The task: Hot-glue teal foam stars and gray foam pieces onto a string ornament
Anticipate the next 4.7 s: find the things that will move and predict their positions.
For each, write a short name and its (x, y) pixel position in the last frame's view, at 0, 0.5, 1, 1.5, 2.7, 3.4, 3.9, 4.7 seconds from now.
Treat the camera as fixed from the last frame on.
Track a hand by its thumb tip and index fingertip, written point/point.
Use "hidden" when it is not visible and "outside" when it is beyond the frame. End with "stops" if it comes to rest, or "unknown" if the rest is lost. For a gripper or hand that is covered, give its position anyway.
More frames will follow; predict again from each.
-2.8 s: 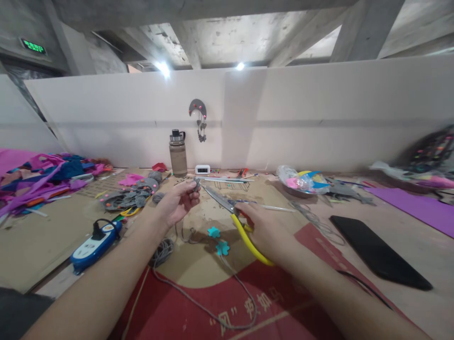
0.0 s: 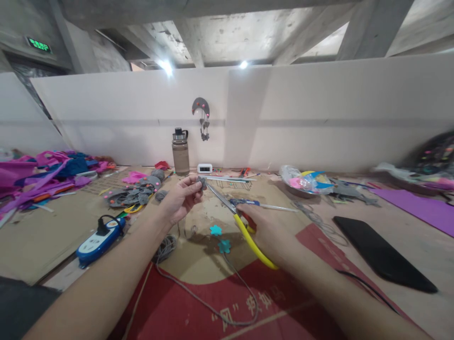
right hand: (245, 223)/(233, 211) (249, 222)/(236, 210) (247, 217)/(238, 206) (241, 222)/(234, 209) (242, 224)/(232, 211) (244, 223)/(232, 212) (239, 217)/(239, 215) (231, 226)/(232, 223)

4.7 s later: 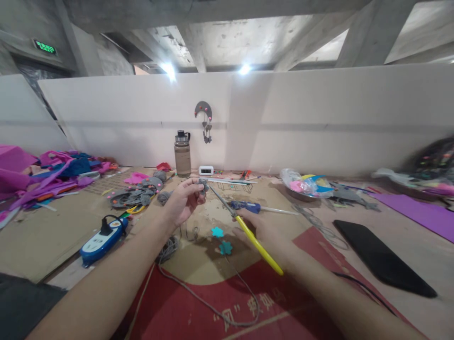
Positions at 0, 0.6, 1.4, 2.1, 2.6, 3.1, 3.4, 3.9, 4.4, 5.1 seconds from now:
yellow-handled scissors: (240, 221) (240, 221) (240, 221) (240, 219) (241, 215) stops
gray and teal foam star on string: (203, 185) (204, 186) (204, 186) (204, 186) (201, 190) (200, 195) (204, 190) (203, 184) (206, 185) (207, 186)
left hand: (205, 187)/(201, 186) (207, 187)/(201, 187) (206, 187)/(201, 186) (205, 188)/(203, 182) (204, 187)/(205, 178) (205, 189)/(202, 187) (203, 185)/(209, 186) (203, 177)/(201, 186) (206, 182)/(203, 187) (207, 183)/(204, 188)
right hand: (234, 228)/(234, 224) (234, 228)/(233, 225) (242, 227)/(236, 226) (246, 227)/(233, 212) (250, 222)/(237, 210) (250, 217)/(241, 203) stops

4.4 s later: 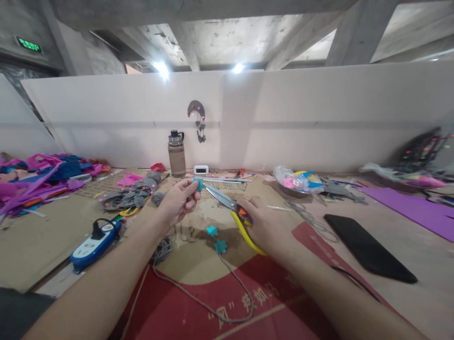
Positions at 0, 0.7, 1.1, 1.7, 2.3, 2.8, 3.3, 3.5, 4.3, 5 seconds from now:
yellow-handled scissors: (236, 210) (236, 211) (235, 213) (231, 218) (235, 210) (232, 215) (231, 215) (231, 215) (231, 219) (232, 219)
left hand: (199, 182)/(196, 187) (200, 183)/(197, 188) (199, 182)/(196, 190) (197, 182)/(193, 190) (192, 180)/(192, 176) (197, 185)/(194, 180) (196, 184)/(192, 179) (196, 184)/(192, 179) (198, 185)/(194, 180) (200, 186)/(195, 184)
right hand: (245, 217)/(235, 206) (244, 217)/(234, 204) (243, 216)/(234, 209) (243, 223)/(229, 210) (232, 216)/(231, 202) (233, 222)/(228, 210) (231, 221)/(228, 209) (230, 221)/(227, 209) (241, 226)/(228, 211) (244, 225)/(229, 211)

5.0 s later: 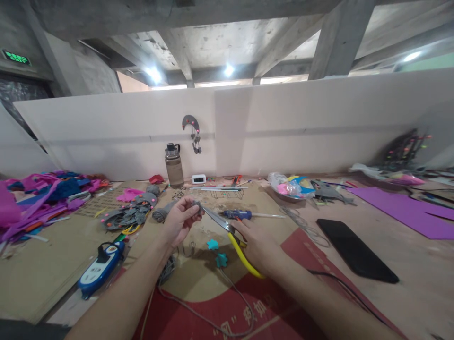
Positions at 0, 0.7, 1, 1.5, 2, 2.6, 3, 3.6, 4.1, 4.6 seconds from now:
yellow-handled scissors: (232, 233) (231, 230) (232, 227) (235, 227) (234, 229) (235, 227) (236, 231) (240, 231) (242, 223) (238, 228)
left hand: (200, 207)/(195, 204) (197, 205)/(192, 201) (196, 204)/(193, 197) (197, 205)/(194, 198) (197, 205)/(193, 199) (196, 208)/(194, 204) (198, 211)/(196, 207) (198, 206)/(196, 203) (208, 210)/(205, 207) (209, 213)/(208, 211)
right hand: (243, 239)/(229, 226) (231, 236)/(227, 225) (233, 236)/(229, 223) (236, 234)/(231, 221) (237, 237)/(229, 224) (238, 234)/(232, 220) (235, 236)/(231, 222) (235, 231)/(230, 222) (236, 227)/(235, 224) (232, 233)/(230, 220)

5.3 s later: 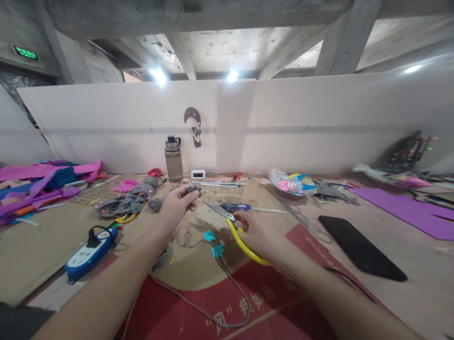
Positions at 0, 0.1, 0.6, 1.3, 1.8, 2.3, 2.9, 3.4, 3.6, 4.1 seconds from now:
yellow-handled scissors: (233, 223) (232, 227) (228, 236) (235, 240) (235, 240) (235, 240) (235, 240) (235, 240) (235, 240) (234, 234)
gray and teal foam star on string: (195, 192) (195, 192) (204, 200) (223, 217) (223, 220) (223, 218) (223, 222) (226, 222) (224, 221) (211, 206)
left hand: (200, 192)/(198, 194) (201, 193)/(199, 194) (209, 201)/(207, 203) (224, 219)/(226, 219) (225, 223)/(227, 224) (226, 221)/(225, 224) (226, 225)/(229, 225) (227, 225)/(228, 228) (226, 224)/(225, 225) (217, 207)/(213, 212)
right hand: (233, 226)/(231, 218) (233, 232)/(231, 223) (234, 239)/(233, 232) (232, 219)/(230, 220) (236, 219)/(235, 223) (241, 214)/(237, 218) (232, 221)/(230, 222) (236, 223)/(234, 223) (235, 221)/(232, 223) (234, 233)/(236, 231)

